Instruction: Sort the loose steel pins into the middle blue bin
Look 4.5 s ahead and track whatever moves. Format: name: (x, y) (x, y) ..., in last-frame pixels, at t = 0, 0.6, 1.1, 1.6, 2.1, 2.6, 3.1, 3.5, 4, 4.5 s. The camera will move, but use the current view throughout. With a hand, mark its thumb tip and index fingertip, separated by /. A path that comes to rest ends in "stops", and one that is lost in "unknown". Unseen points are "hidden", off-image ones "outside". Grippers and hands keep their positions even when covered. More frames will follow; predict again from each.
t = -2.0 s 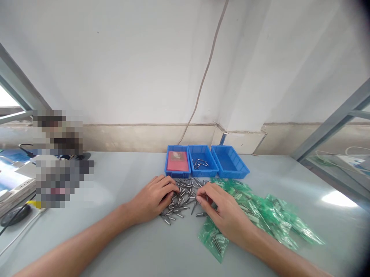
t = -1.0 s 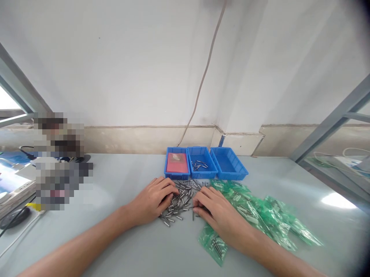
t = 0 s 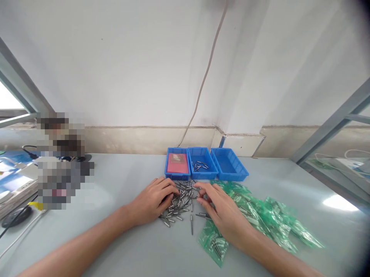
steel pin: (196, 189) (196, 191) (200, 191) (199, 196) (199, 196) (199, 193) stops
right hand: (201, 196)/(193, 189) (202, 194)/(194, 195) (205, 191)/(202, 195) (202, 195)/(206, 202) (202, 196)/(203, 203) (206, 192)/(198, 196) (204, 193)/(198, 193) (205, 192)/(198, 193) stops

